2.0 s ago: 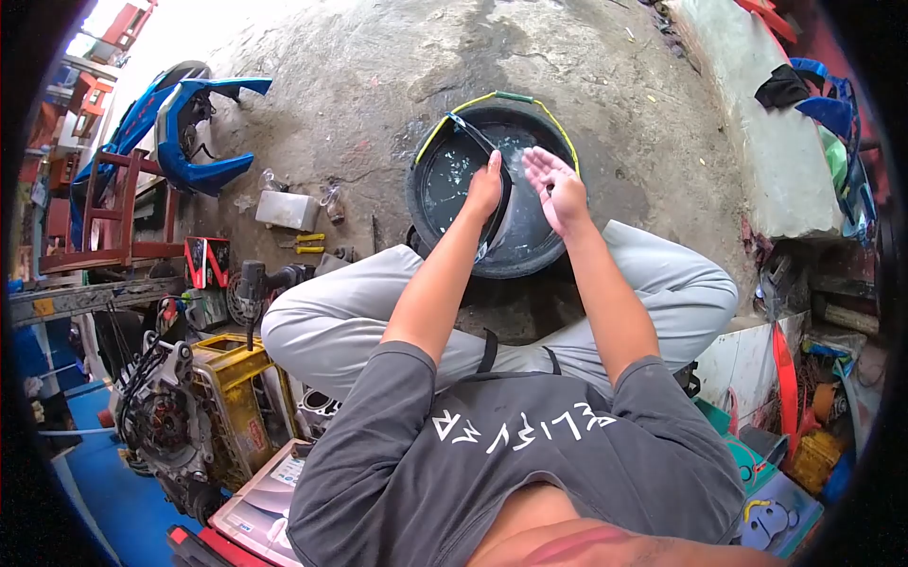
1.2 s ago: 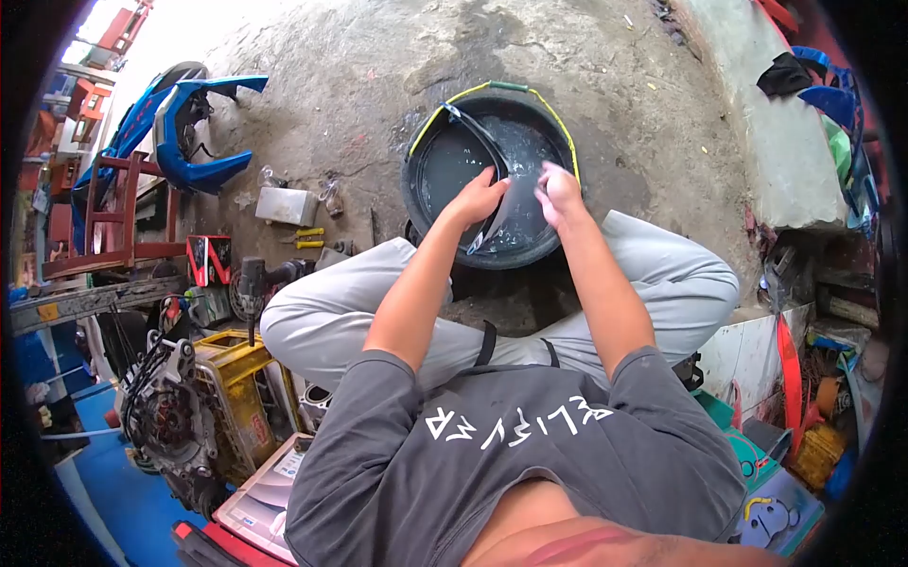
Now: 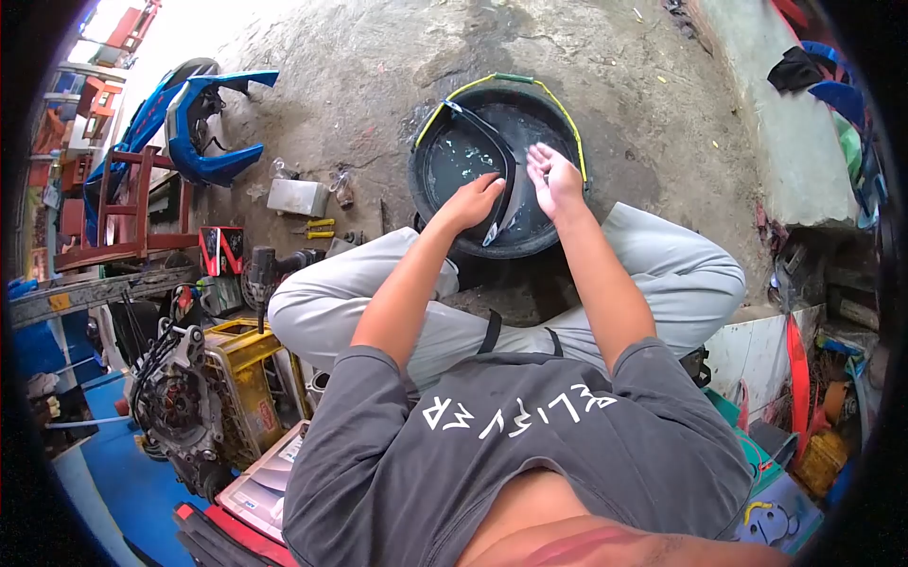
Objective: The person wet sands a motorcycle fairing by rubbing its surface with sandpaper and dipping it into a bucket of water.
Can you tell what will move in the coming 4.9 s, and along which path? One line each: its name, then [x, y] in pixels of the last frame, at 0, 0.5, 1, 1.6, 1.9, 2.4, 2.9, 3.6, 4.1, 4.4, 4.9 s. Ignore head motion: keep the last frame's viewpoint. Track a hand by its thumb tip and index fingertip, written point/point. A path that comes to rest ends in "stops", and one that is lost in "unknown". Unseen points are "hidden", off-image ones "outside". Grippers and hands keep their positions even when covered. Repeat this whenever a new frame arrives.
right hand: [541, 163]/[536, 144] [542, 150]/[535, 132] [545, 171]/[535, 153] [536, 179]/[529, 179] [543, 174]/[535, 162] [540, 180]/[545, 152] [540, 183]/[532, 159] [543, 176]/[540, 152] [551, 175]/[558, 145] [542, 176]/[539, 147] [545, 161]/[541, 136]

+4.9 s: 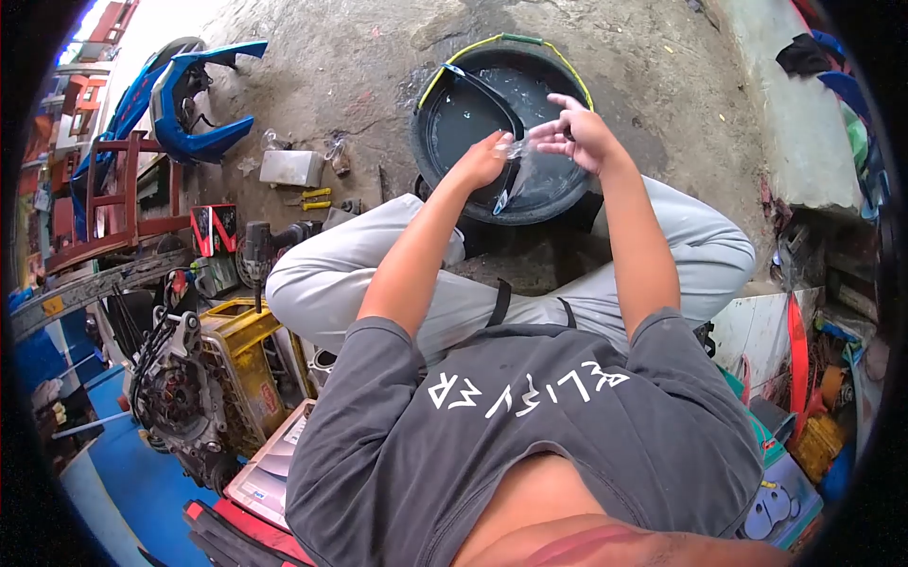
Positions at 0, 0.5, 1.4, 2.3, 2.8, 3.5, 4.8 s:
white and blue motorcycle fairing: [521, 133] [522, 134] [520, 135] [505, 131] [493, 110] [511, 116] [516, 116]
small dark piece of sandpaper: [567, 132] [567, 129] [580, 138] hidden hidden hidden [603, 11]
left hand: [507, 135]/[506, 138] [513, 138]/[508, 138] [525, 149]/[514, 144] [486, 149]/[471, 120] [460, 131]/[450, 105] [482, 138]/[465, 112] [465, 120]/[458, 72]
right hand: [557, 124]/[551, 98] [559, 120]/[561, 97] [572, 123]/[568, 100] [548, 141]/[549, 134] [531, 141]/[539, 141] [536, 143]/[532, 136] [595, 21]/[595, 8]

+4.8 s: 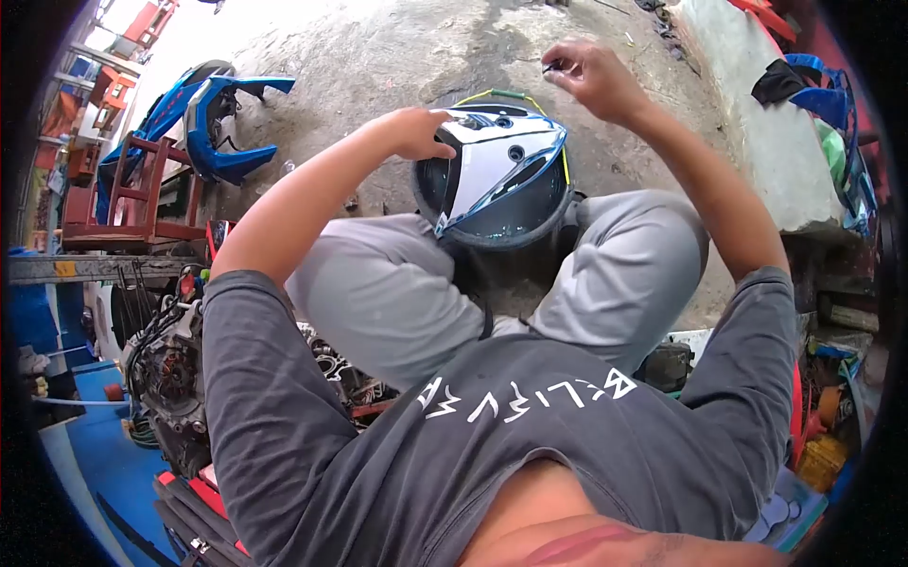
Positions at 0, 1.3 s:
left hand: [452, 157]/[450, 120] [498, 163]/[497, 108]
right hand: [546, 74]/[548, 63] [524, 133]/[518, 126]

